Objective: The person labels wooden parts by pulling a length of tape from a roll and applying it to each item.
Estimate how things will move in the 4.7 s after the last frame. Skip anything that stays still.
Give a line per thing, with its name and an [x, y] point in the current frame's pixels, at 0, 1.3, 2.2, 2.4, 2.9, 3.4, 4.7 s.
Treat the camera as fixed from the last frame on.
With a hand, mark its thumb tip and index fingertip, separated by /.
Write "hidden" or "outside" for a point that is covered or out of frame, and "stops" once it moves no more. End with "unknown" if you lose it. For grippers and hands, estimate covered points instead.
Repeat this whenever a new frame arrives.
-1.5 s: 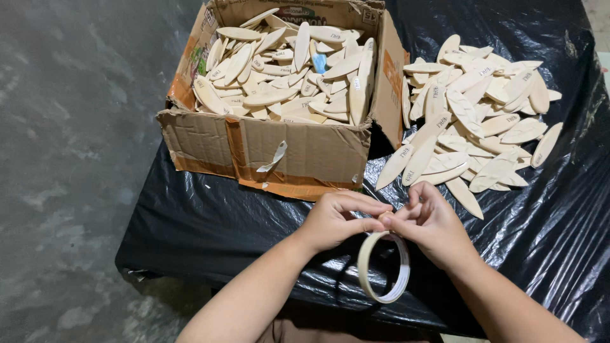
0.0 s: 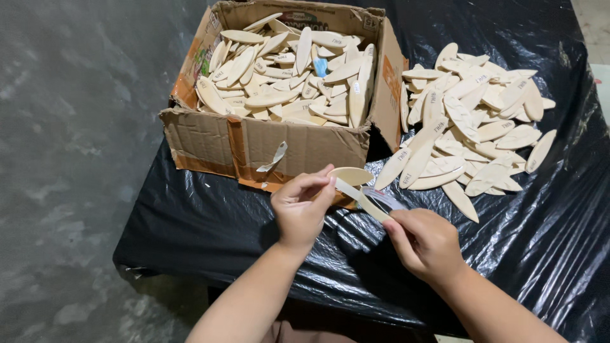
roll of tape: [385, 207] [402, 215] [383, 218] [402, 210] [403, 211] [405, 219] [390, 213]
oval wooden piece: [349, 176] [356, 187] [350, 184] [346, 180] [346, 188] [355, 196] [344, 180]
left hand: [335, 182]/[332, 182] [340, 183]/[339, 181] [343, 179]/[340, 164] [341, 179]/[337, 164] [340, 183]/[335, 168] [351, 191]/[349, 177] [345, 181]/[357, 185]
right hand: [390, 223]/[387, 224] [379, 225]/[362, 203] [377, 223]/[378, 192] [379, 223]/[377, 207] [388, 223]/[366, 210] [385, 236]/[362, 212] [376, 234]/[358, 208]

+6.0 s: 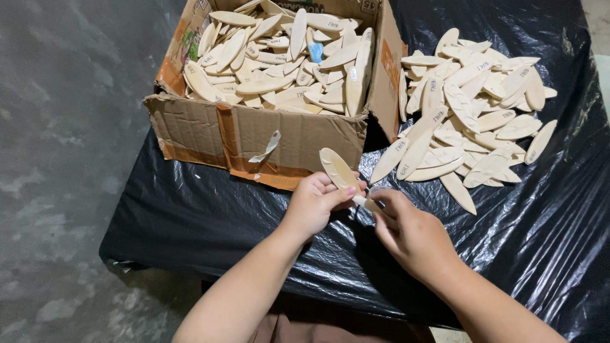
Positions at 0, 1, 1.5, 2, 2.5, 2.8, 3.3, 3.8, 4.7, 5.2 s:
roll of tape: [379, 206] [397, 200] [383, 196] [380, 196] [372, 204] [375, 201] [381, 208] [393, 199] [391, 204] [399, 213]
oval wooden piece: [340, 171] [344, 178] [343, 184] [341, 176] [310, 159] [322, 163] [348, 181] [352, 189] [351, 183] [348, 152]
left hand: [356, 190]/[359, 178] [361, 193]/[362, 177] [365, 211]/[361, 176] [364, 201]/[358, 188] [334, 178]/[330, 162] [347, 187]/[335, 163] [359, 206]/[365, 177] [360, 208]/[369, 182] [361, 211]/[363, 195] [331, 175]/[312, 146]
right hand: [377, 223]/[374, 198] [379, 217]/[374, 202] [372, 215]/[367, 209] [370, 212]/[364, 212] [364, 230]/[363, 223] [375, 212]/[377, 192] [394, 203]/[390, 191] [429, 176]/[428, 174] [428, 174]/[420, 170] [432, 176]/[427, 166]

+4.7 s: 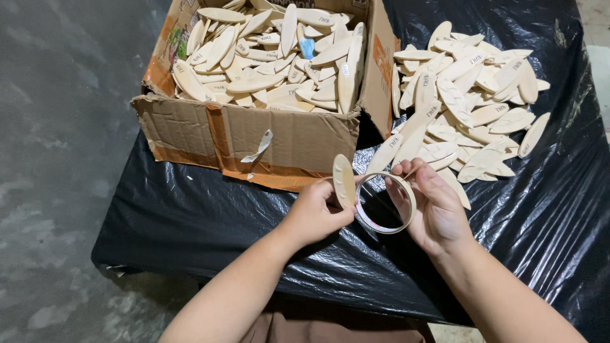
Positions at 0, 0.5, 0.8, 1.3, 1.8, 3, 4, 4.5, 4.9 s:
roll of tape: [385, 202] [393, 211] [391, 210] [404, 250] [399, 251] [400, 236] [416, 232] [400, 238] [362, 248]
oval wooden piece: [344, 182] [340, 151] [331, 180] [361, 199] [364, 210] [365, 207] [368, 216] [368, 217] [366, 225]
left hand: [355, 210]/[356, 194] [324, 174]/[304, 145] [331, 174]/[322, 161] [349, 196]/[351, 177] [361, 210]/[369, 192] [364, 205]/[364, 192] [362, 202]/[363, 192] [366, 210]/[366, 194] [366, 208]/[368, 193]
right hand: [421, 171]/[413, 167] [425, 173]/[420, 163] [425, 173]/[419, 163] [386, 206]/[377, 198] [365, 213]/[362, 203] [370, 206]/[365, 199] [365, 207]/[367, 204] [369, 206]/[366, 197] [365, 207]/[371, 199]

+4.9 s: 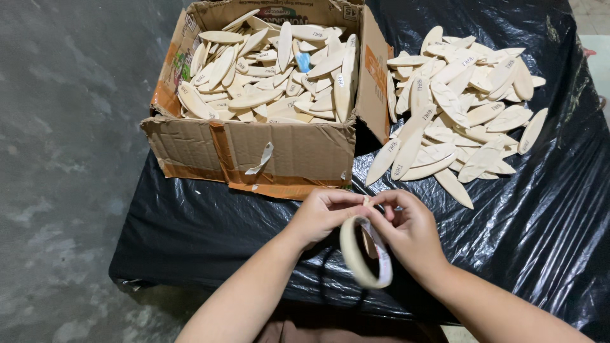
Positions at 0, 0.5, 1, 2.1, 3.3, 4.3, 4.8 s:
roll of tape: [366, 252] [349, 235] [349, 219] [383, 220] [378, 212] [375, 212] [370, 206]
oval wooden piece: [369, 229] [358, 205] [324, 175] [326, 176] [316, 179] [313, 182] [307, 174]
left hand: [368, 212]/[369, 197] [354, 193]/[350, 182] [309, 169]/[303, 162] [299, 162]/[326, 152] [312, 166]/[331, 168] [323, 174]/[326, 171] [327, 176]/[323, 165]
right hand: [367, 210]/[372, 203] [373, 208]/[381, 194] [368, 248]/[371, 250] [381, 218]/[400, 245] [372, 207]/[402, 233] [371, 208]/[402, 233] [366, 215]/[400, 236]

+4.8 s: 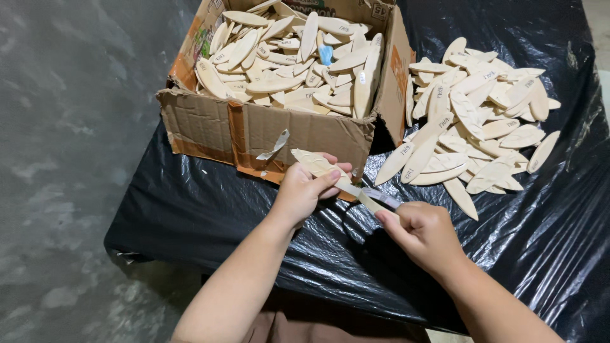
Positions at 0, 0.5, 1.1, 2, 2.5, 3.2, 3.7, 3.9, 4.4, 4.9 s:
roll of tape: [383, 205] [388, 208] [388, 209] [391, 203] [382, 202] [383, 204] [403, 201] [407, 203] [393, 208] [417, 190]
oval wooden piece: [321, 167] [321, 169] [322, 170] [325, 174] [332, 170] [349, 182] [348, 180] [344, 181] [321, 164] [342, 184]
left hand: [341, 171]/[337, 160] [342, 174]/[337, 164] [348, 182]/[338, 163] [349, 187]/[341, 171] [356, 196]/[342, 166] [365, 215]/[364, 181] [371, 207]/[364, 184] [373, 204]/[363, 192] [352, 176]/[352, 173] [370, 200]/[371, 202]
right hand: [379, 213]/[409, 238] [384, 208]/[415, 231] [385, 210]/[417, 234] [389, 205]/[424, 225] [380, 222]/[381, 207] [367, 217]/[365, 214] [372, 212]/[371, 211] [372, 210]/[368, 206] [355, 225]/[359, 230] [387, 203]/[385, 212]

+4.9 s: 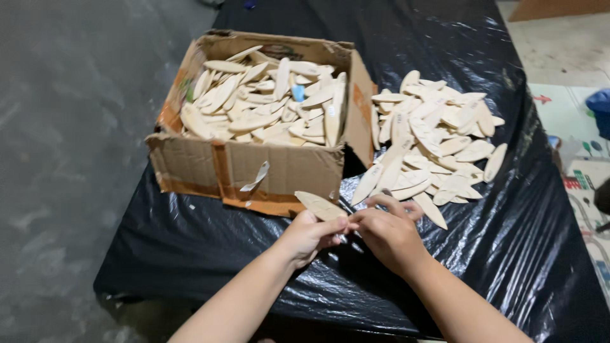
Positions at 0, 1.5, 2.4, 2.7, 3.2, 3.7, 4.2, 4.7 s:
roll of tape: [383, 207] [352, 233] [353, 256] [370, 221] [374, 220] [371, 225] [364, 223] [377, 266]
oval wooden piece: [322, 208] [455, 169] stops
oval wooden piece: hidden hidden hidden hidden [221, 87] [220, 75] [285, 132] [336, 212]
left hand: [347, 220]/[349, 221] [361, 266]/[363, 209] [332, 242]/[350, 190] [273, 109]/[272, 103] [216, 103]/[213, 103] [216, 86]/[207, 69] [268, 142]/[261, 108] [326, 208]/[328, 190]
right hand: [359, 220]/[358, 229] [349, 249]/[353, 243] [384, 250]/[386, 213] [389, 208]/[385, 181] [393, 204]/[386, 187] [388, 207]/[381, 190] [373, 221]/[365, 208] [386, 238]/[382, 231]

